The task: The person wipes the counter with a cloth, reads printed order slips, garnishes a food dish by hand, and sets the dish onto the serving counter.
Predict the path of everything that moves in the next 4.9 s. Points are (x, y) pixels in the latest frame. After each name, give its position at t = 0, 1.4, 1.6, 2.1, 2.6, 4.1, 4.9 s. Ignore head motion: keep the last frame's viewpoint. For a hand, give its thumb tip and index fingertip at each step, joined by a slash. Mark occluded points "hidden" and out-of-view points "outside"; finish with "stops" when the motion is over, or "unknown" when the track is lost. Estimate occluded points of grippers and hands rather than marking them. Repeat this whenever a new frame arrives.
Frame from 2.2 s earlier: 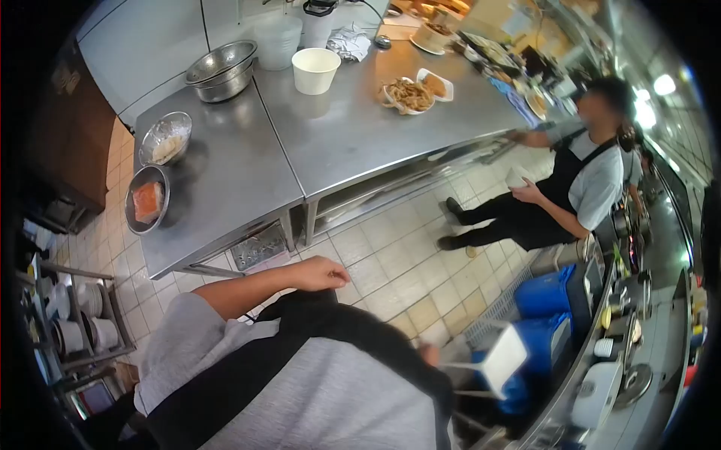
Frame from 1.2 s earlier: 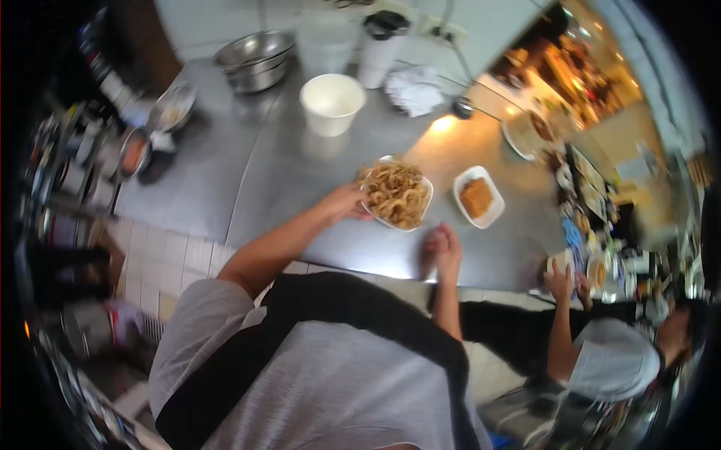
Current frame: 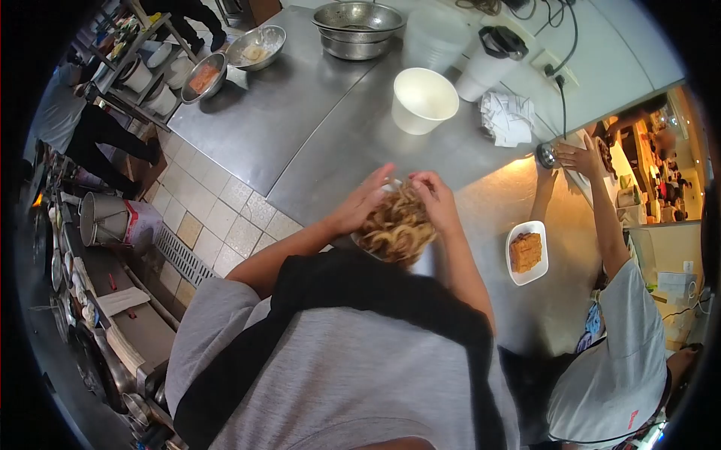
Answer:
white dish of fried strips: (394, 225) (395, 229) (394, 225) (414, 225) (425, 227) (448, 240) (448, 240)
white paper tub: (424, 100) (424, 100) (424, 100) (424, 100) (424, 100) (422, 94) (371, 88)
left hand: (381, 191)/(390, 166) (396, 202)/(401, 166) (369, 185)/(376, 154) (387, 212)/(388, 182) (402, 205)/(403, 177) (425, 135)/(424, 124) (450, 193)/(477, 202)
right hand: (417, 180)/(411, 181) (412, 190)/(412, 182) (446, 208)/(444, 189) (412, 254)/(451, 233) (418, 253)/(471, 235) (501, 286)/(493, 275) (403, 283)/(407, 246)

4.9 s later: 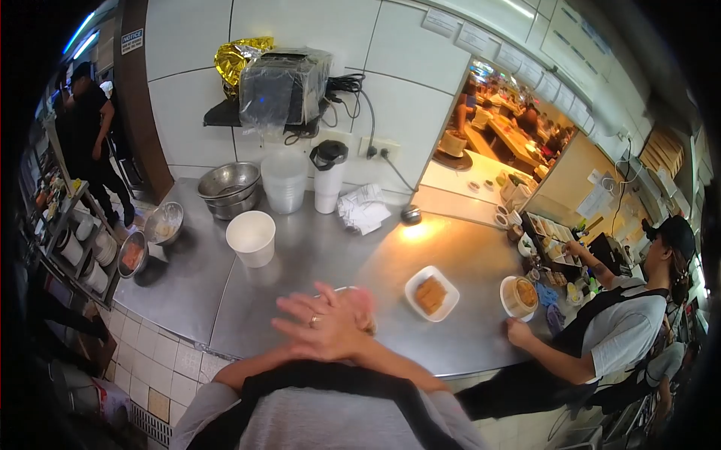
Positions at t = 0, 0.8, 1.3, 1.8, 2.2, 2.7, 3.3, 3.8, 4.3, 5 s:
white dish of fried strips: (367, 322) (367, 322) (367, 322) (367, 322) (367, 322) (367, 322) (367, 322) (345, 318) (394, 313) (433, 303)
white dish with sliced fried cutlet: (431, 295) (431, 295) (431, 295) (431, 295) (431, 295) (431, 295) (432, 301) (464, 307) (481, 301) (481, 301)
purple cloth: (555, 319) (555, 319) (555, 319) (555, 319) (555, 319) (555, 319) (555, 319) (555, 319) (555, 319) (546, 337)
left hand: (309, 283)/(333, 279) (323, 295)/(325, 269) (398, 431)/(408, 417) outside (418, 407)/(421, 389) (372, 327)/(372, 316) (412, 283)/(405, 288) (313, 296)/(313, 305) (374, 323)/(373, 323) (559, 322)/(558, 319)
right hand: (300, 346)/(289, 322) (424, 408)/(387, 409) (405, 444)/(394, 441) outside (442, 445)/(442, 439) (456, 332)/(457, 324) (447, 320)/(445, 315) (479, 325)/(476, 319) (547, 349)/(550, 342) (542, 351)/(544, 344)

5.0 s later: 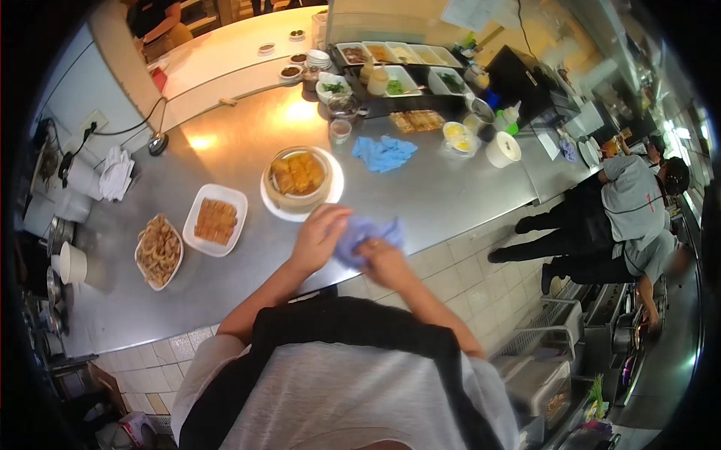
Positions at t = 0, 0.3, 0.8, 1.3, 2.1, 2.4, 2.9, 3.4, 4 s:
purple cloth: (366, 238) (364, 232) (483, 156) (484, 167) (535, 187) (535, 187) (535, 187) (535, 187) hidden
blue cloth: (384, 152) (389, 148) (363, 135) (418, 186) (532, 168) stops
left hand: (343, 222)/(347, 213) (399, 165)/(405, 155) (397, 130)/(390, 118) (450, 189)/(447, 174) (451, 111)/(447, 106) (423, 125)/(414, 117) (234, 104)/(234, 99) (238, 103)/(239, 98) (413, 127)/(407, 119)
right hand: (364, 265)/(359, 253) (362, 255)/(349, 239) (482, 166)/(485, 154) (483, 174)/(484, 156) (561, 158)/(564, 152) (502, 147)/(498, 138) (402, 132)/(399, 117) (414, 130)/(408, 120) (460, 67)/(459, 67)

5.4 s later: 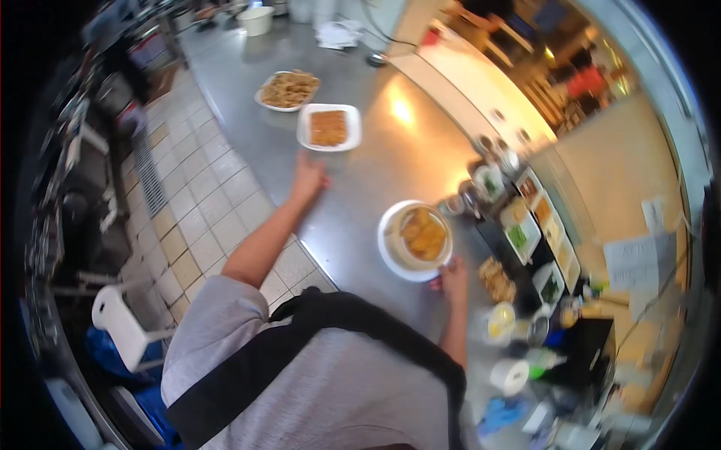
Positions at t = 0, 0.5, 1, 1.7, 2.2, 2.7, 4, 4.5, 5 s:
white dish with sliced fried cutlet: (329, 127) (345, 161) (353, 184) (352, 184) (353, 186) (352, 186) (348, 161) stops
squeeze bottle of tan sauce: (514, 213) (514, 215) (517, 220) (476, 268) (525, 215) (517, 218) stops
left hand: (325, 162)/(308, 150) (317, 172)/(318, 153) (322, 194)/(323, 177) (322, 194)/(320, 179) (322, 195)/(320, 180) (323, 196)/(321, 181) (289, 193)/(287, 181) (311, 208)/(314, 198) (311, 208)/(315, 198)
right hand: (440, 265)/(448, 255) (504, 217)/(528, 223) (511, 238)/(530, 221) (474, 289)/(484, 263) (523, 216)/(542, 216) (518, 239)/(536, 235) (474, 313)/(475, 308) (484, 311)/(488, 304) (481, 282)/(490, 275)

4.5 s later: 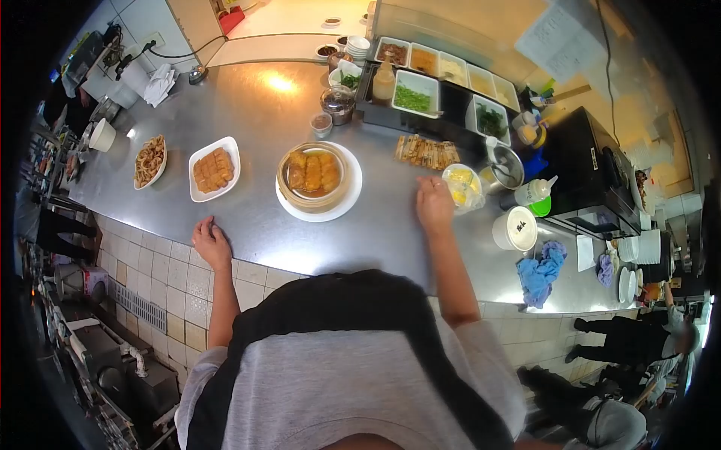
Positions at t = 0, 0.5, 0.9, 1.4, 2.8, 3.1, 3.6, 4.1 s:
left hand: (214, 227)/(211, 218) (213, 228)/(210, 218) (213, 228)/(210, 218) (214, 227)/(210, 218) (303, 280)/(299, 267) (312, 291)/(314, 276) (312, 304)/(312, 285) (314, 304)/(312, 287)
right hand: (423, 189)/(421, 180) (397, 165)/(400, 152) (395, 175)/(399, 166) (403, 172)/(406, 164) (342, 290)/(342, 286) (346, 308)/(346, 304) (418, 302)/(412, 288) (431, 310)/(423, 303)

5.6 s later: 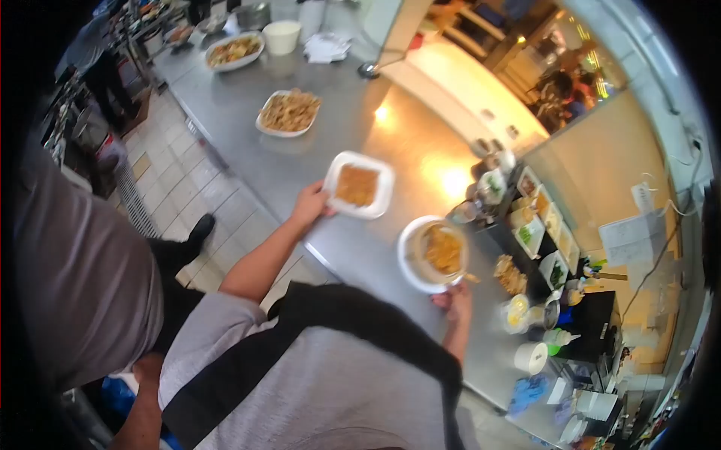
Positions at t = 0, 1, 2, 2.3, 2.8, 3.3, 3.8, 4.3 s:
white dish of fried strips: (288, 112) (288, 112) (287, 117) (298, 157) (364, 221) (375, 232) stops
white dish with sliced fried cutlet: (358, 186) (385, 245) (418, 263) (418, 263) (430, 263) stops
bamboo steamer on white plate: (435, 253) (398, 166) stops
wooden clothespin: (471, 278) (427, 147) stops
left hand: (327, 193)/(333, 186) (338, 216)/(343, 211) (263, 128)/(260, 121) (271, 167)/(267, 157) (336, 230)/(338, 211) (281, 138)/(274, 124) stops
right hand: (449, 283)/(448, 279) (429, 220)/(423, 222) (450, 268)/(448, 259) (451, 268)/(451, 257) (466, 276)/(467, 265) (568, 62)/(577, 53) (596, 32)/(616, 34) outside

